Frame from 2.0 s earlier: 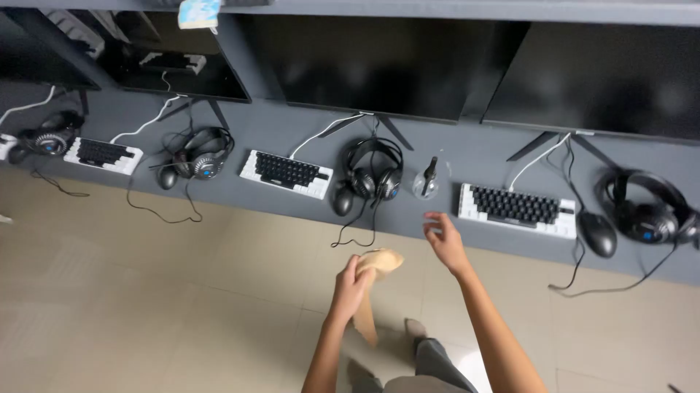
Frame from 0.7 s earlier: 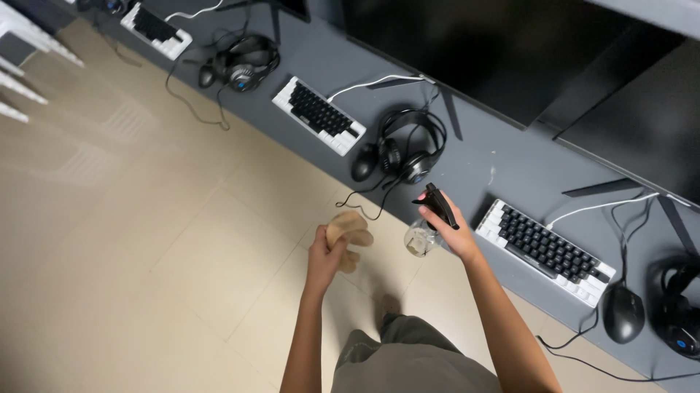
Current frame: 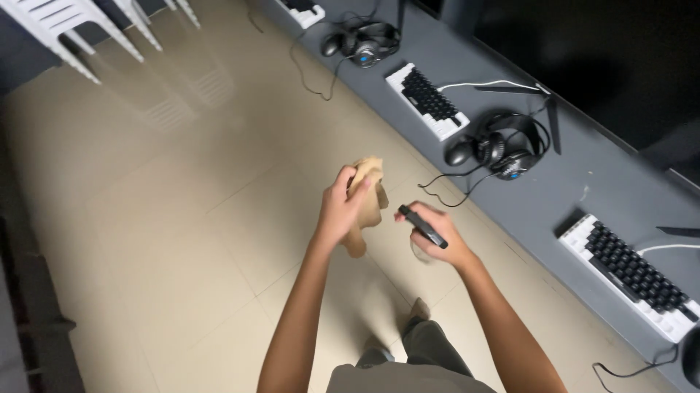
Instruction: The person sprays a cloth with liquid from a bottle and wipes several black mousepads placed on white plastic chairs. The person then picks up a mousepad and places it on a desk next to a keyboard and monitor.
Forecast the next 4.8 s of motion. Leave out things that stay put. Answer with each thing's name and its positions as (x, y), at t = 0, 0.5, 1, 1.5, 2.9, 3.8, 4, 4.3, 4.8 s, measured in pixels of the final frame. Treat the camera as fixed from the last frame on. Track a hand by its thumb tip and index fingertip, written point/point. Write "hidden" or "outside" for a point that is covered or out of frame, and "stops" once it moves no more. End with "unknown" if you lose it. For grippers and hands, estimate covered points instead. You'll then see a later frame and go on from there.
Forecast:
tan cleaning cloth: (366, 199) (317, 217) (323, 217) (342, 222) (400, 209) (518, 201) (522, 195) (523, 195) (528, 188)
clear spray bottle with black trigger: (423, 238) (373, 272) (370, 288) (386, 289) (441, 275) (565, 202) (569, 181) stops
left hand: (368, 179)/(359, 178) (319, 186)/(313, 184) (325, 189)/(319, 189) (347, 189)/(339, 191) (410, 169)/(399, 173) (522, 181)/(514, 189) (527, 180)/(522, 186) (522, 178)/(520, 183) (526, 172)/(523, 179)
right hand: (418, 234)/(401, 219) (370, 259)/(356, 246) (370, 274)/(354, 259) (388, 274)/(376, 253) (442, 258)/(435, 249) (550, 196)/(577, 176) (546, 181)/(581, 157) (538, 187)/(573, 164) (573, 209)/(612, 164)

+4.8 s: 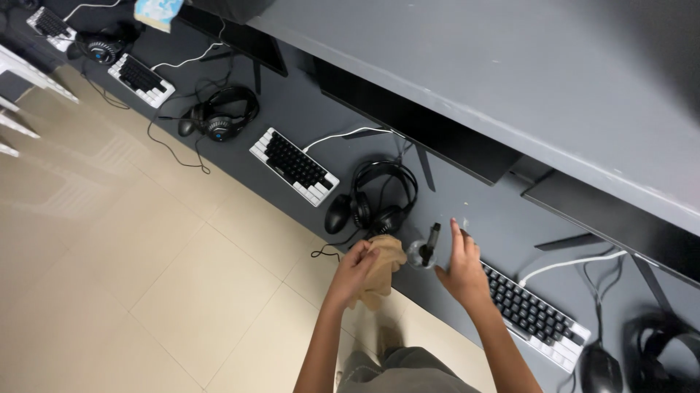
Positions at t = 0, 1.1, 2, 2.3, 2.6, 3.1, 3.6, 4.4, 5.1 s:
tan cleaning cloth: (382, 266) (106, 219) outside outside outside outside outside outside outside
left hand: (376, 250)/(376, 257) (88, 215)/(110, 210) outside outside outside outside outside outside outside
right hand: (436, 271)/(456, 219) (70, 184)/(77, 200) outside outside outside outside outside outside outside

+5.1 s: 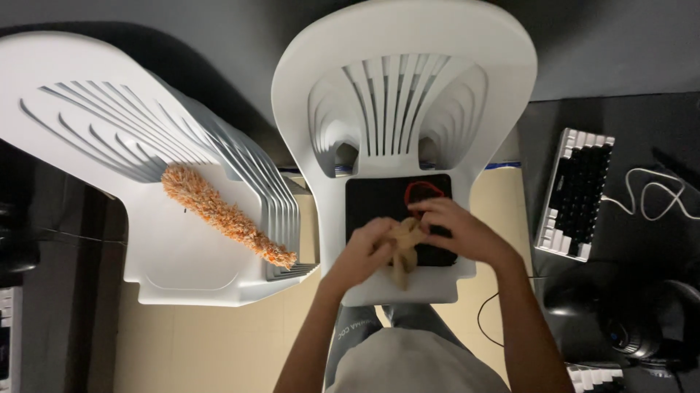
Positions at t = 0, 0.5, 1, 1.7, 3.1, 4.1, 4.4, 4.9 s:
tan cleaning cloth: (405, 242) (396, 199) (392, 222) (361, 214) (410, 205) (381, 190) (376, 229) (423, 186)
left hand: (390, 244)/(397, 228) (375, 236)/(388, 216) (362, 230)/(353, 210) (348, 243)/(341, 231) (352, 240)/(345, 225) stops
right hand: (423, 241)/(427, 234) (443, 240)/(446, 230) (411, 218)/(414, 193) (355, 242)/(348, 220) (410, 229)/(407, 210) (360, 213)/(364, 193) (371, 255)/(365, 233) (406, 203)/(413, 183)

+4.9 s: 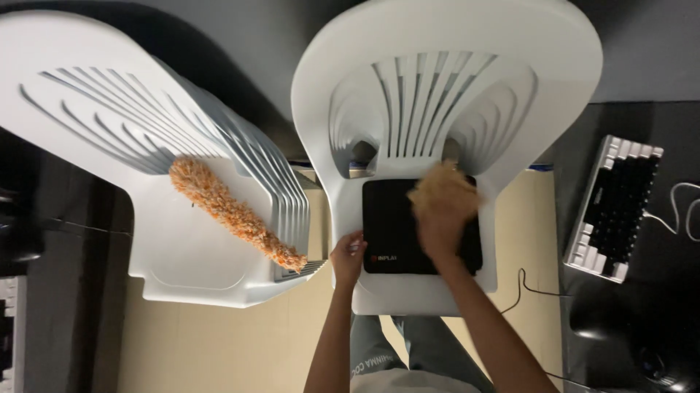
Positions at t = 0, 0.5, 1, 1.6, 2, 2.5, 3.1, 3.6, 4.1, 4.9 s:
tan cleaning cloth: (444, 193) (449, 229) (402, 247) (255, 252) (249, 201) (239, 284) (242, 265) (340, 239) (380, 208) (380, 211)
orange fluffy duster: (233, 214) (233, 214) (233, 214) (208, 209) (181, 199) stops
black mousepad with red dragon logo: (416, 227) (416, 227) (322, 245) (146, 296) (153, 283) (203, 253) (222, 249) (203, 254) stops
left hand: (365, 243)/(359, 231) (367, 246)/(364, 236) (307, 260)/(311, 248) (112, 322)/(123, 302) (98, 312)/(109, 289) (106, 284)/(125, 261) (147, 274)/(136, 265) (301, 263)/(304, 250) (366, 261)/(360, 237) (368, 259)/(360, 242)
right hand: (424, 211)/(434, 190) (439, 257)/(433, 232) (415, 217)/(409, 223) (240, 240)/(245, 225) (211, 207)/(209, 192) (231, 260)/(230, 256) (240, 243)/(249, 237) (353, 244)/(353, 235) (387, 225)/(382, 200) (371, 230)/(376, 208)

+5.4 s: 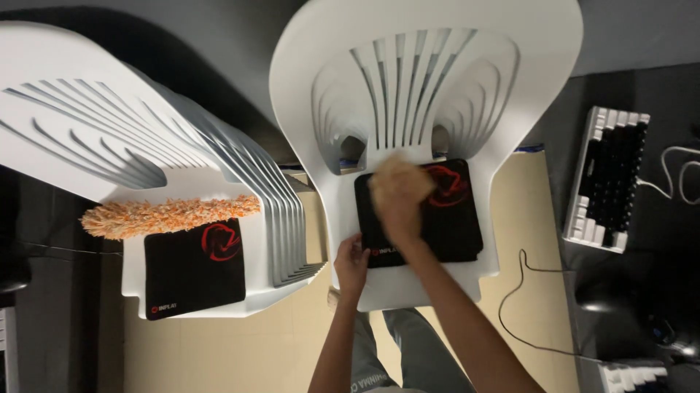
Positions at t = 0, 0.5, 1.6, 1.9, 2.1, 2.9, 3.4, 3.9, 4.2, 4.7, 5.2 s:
tan cleaning cloth: (400, 183) (427, 232) (428, 257) (428, 261) (428, 263) (315, 304) (259, 287) (269, 282) (351, 255) (368, 225) (357, 235)
black mousepad with red dragon logo: (424, 215) (424, 215) (424, 215) (424, 215) (415, 215) (253, 256) (220, 258) (205, 259) (188, 273) stops
left hand: (367, 251)/(357, 234) (365, 252)/(355, 237) (364, 245)/(359, 239) (367, 242)/(362, 240) (372, 249)/(363, 248) (175, 321)/(178, 307) (152, 321)/(146, 322) (167, 314)/(162, 310) (276, 286)/(279, 271) (363, 257)/(355, 241) (360, 261)/(356, 256)
right hand: (386, 201)/(388, 183) (408, 259)/(401, 233) (445, 259)/(441, 256) (444, 264)/(440, 257) (449, 265)/(443, 261) (305, 278)/(301, 265) (253, 259)/(254, 255) (272, 250)/(268, 257) (361, 253)/(363, 231) (371, 250)/(365, 221) (362, 254)/(353, 227)

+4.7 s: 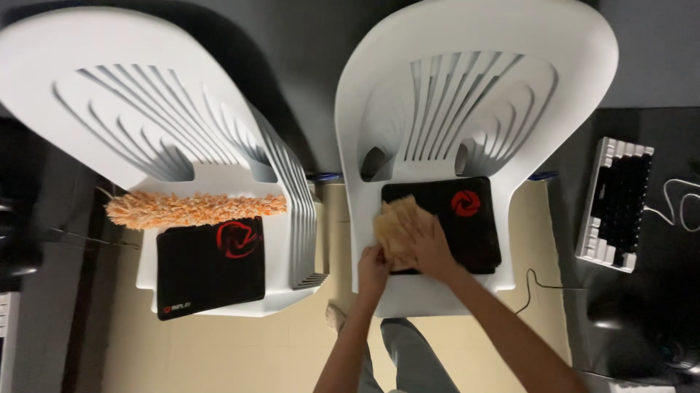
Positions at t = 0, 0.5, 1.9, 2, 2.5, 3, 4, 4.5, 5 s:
tan cleaning cloth: (398, 229) (387, 238) (395, 223) (403, 242) (397, 233) (462, 174) (265, 307) (274, 279) (261, 276)
black mousepad with red swirl logo: (443, 225) (443, 225) (443, 225) (443, 225) (443, 225) (443, 225) (197, 301) (219, 277) (215, 270)
left hand: (391, 261)/(383, 245) (387, 264)/(383, 260) (380, 242)/(380, 241) (377, 246)/(377, 241) (377, 244)/(374, 242) (385, 239)/(381, 241) (138, 339)/(146, 335) (179, 305)/(157, 300) (161, 296)/(158, 297)
right hand: (400, 254)/(396, 225) (391, 257)/(384, 230) (397, 243)/(400, 217) (413, 266)/(411, 239) (402, 258)/(403, 232) (456, 199)/(465, 171) (251, 288)/(242, 293) (270, 258)/(274, 254) (259, 255)/(261, 250)

